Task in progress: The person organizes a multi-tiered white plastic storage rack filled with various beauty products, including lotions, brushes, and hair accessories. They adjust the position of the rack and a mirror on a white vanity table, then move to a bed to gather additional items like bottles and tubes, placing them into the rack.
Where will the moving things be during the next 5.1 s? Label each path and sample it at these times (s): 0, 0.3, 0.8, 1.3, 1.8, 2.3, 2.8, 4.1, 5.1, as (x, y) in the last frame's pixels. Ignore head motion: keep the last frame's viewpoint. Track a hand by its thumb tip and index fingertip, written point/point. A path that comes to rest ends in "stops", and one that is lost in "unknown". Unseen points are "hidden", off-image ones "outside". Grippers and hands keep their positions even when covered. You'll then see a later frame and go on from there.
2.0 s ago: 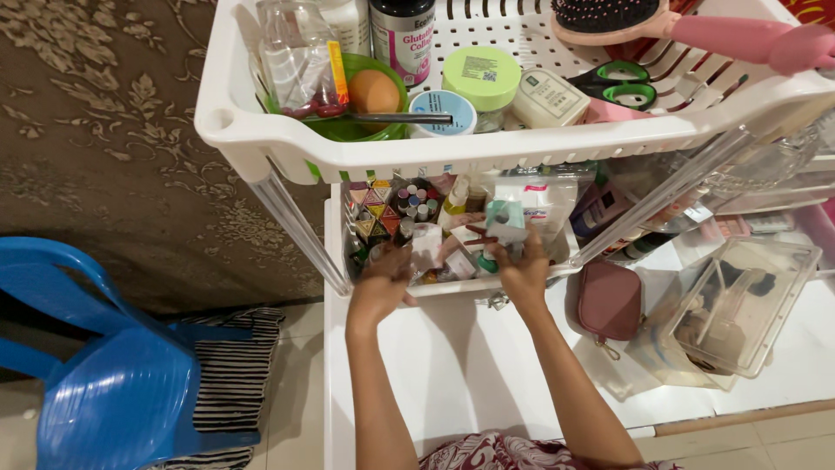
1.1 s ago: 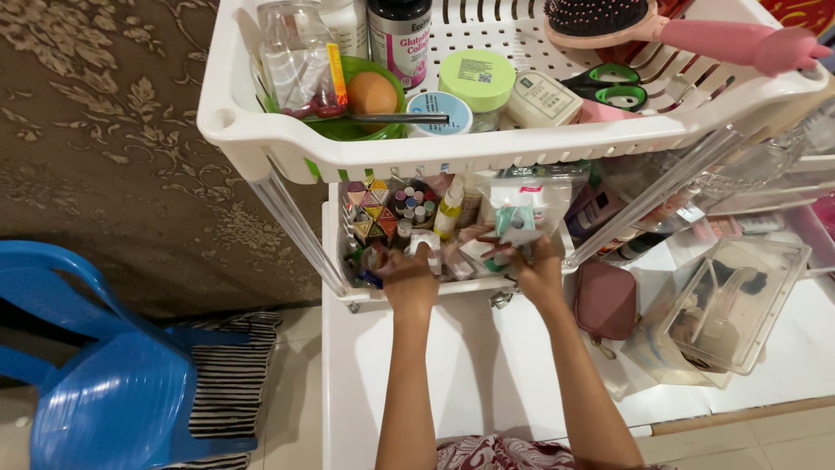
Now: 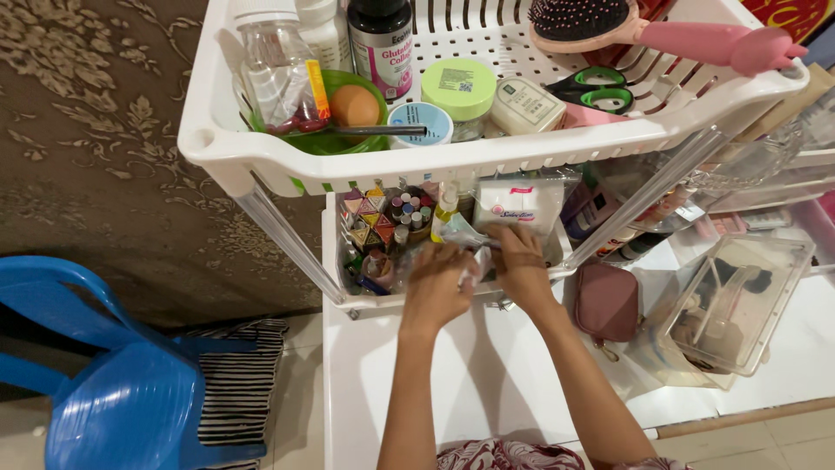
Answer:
maroon zip pouch: (608, 302) (608, 302) (608, 302) (608, 302) (608, 302) (578, 307) (512, 367) (499, 311) (526, 337)
mint green face mask: (462, 232) (504, 249) (485, 244) stops
small white plastic packet: (472, 266) (487, 253) (474, 256) (457, 249) (437, 240) stops
left hand: (464, 278)/(469, 277) (464, 275)/(484, 251) (461, 284)/(473, 270) (451, 290)/(457, 274) (450, 307)/(436, 278) (470, 353)/(464, 318) (493, 373)/(484, 344) (499, 324)/(443, 286) (480, 321)/(492, 325)
right hand: (497, 254)/(485, 227) (516, 290)/(534, 270) (502, 305)/(505, 311) (537, 271)/(535, 255) (526, 316)/(541, 292) (572, 337)/(598, 314) (555, 376)/(542, 366) (512, 348)/(527, 349) (564, 311)/(549, 307)

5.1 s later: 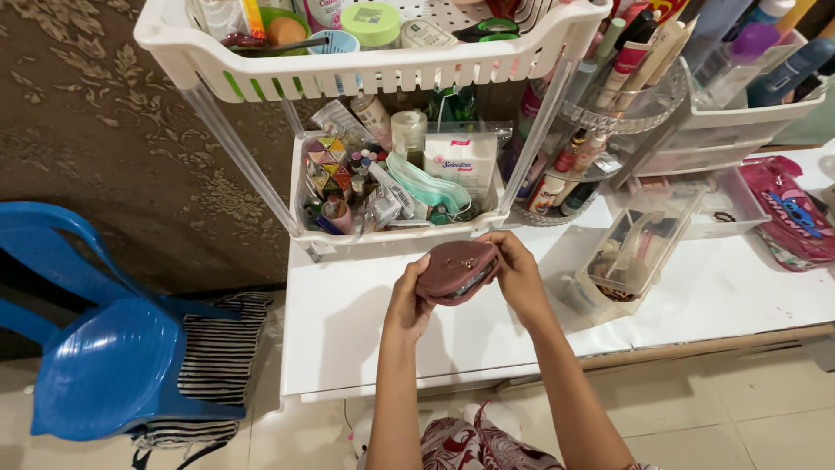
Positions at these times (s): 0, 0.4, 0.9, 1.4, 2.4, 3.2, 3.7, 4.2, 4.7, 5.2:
maroon zip pouch: (458, 272) (444, 265) (426, 235) (397, 254) (408, 291) (372, 186) (367, 195) (363, 194) (363, 194) hidden
left hand: (420, 259)/(432, 265) (433, 257)/(443, 252) (423, 253)/(444, 256) (399, 251)/(415, 251) (370, 263)/(376, 267) (363, 249)/(347, 224) (361, 264)/(360, 245) (444, 275)/(437, 252) (764, 386)/(761, 353) outside
right hand: (489, 247)/(478, 244) (473, 260)/(473, 255) (459, 278)/(459, 272) (442, 293)/(439, 287) (429, 264)/(426, 260) (374, 200)/(378, 205) (371, 226)/(400, 209) (501, 286)/(508, 271) outside outside

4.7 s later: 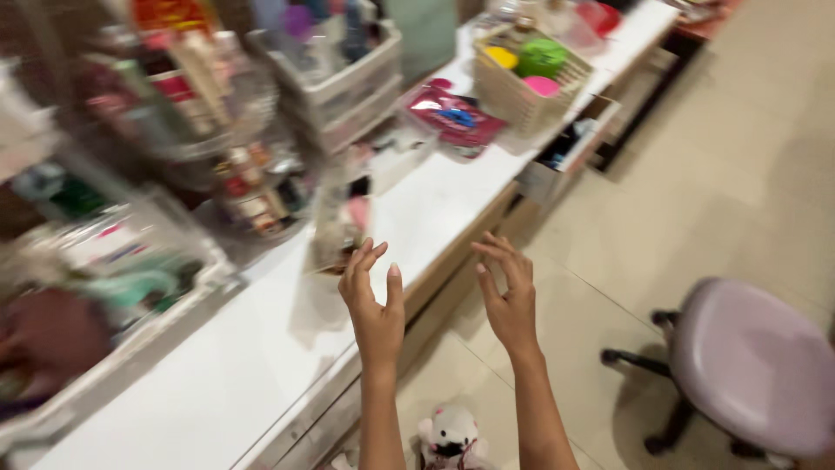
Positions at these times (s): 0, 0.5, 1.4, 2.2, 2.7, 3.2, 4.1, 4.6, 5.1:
left hand: (396, 269)/(386, 248) (564, 220)/(557, 193) (674, 104)/(672, 84) (814, 58)/(814, 37) outside outside outside outside outside
right hand: (479, 266)/(477, 245) (643, 248)/(661, 222) (735, 123)/(756, 107) outside outside outside outside outside outside

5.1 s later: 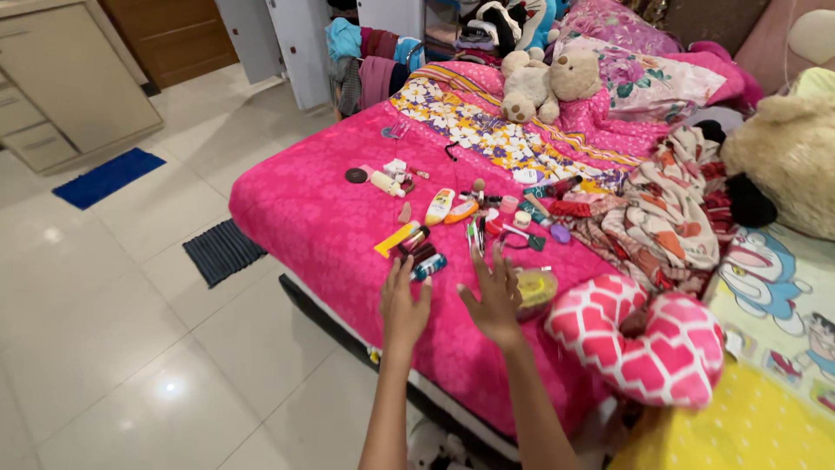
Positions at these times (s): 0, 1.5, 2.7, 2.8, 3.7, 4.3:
black and silver nail clipper: (480, 232) (421, 297) (442, 289) (438, 291) (492, 362) outside
left hand: (430, 280)/(407, 256) (421, 328)/(420, 319) (426, 304)/(433, 304) (422, 296)/(438, 299) (495, 343)/(523, 342) outside
right hand: (459, 289)/(475, 250) (425, 330)/(424, 319) (455, 298)/(452, 298) (451, 301)/(447, 298) (547, 406)/(546, 382) outside

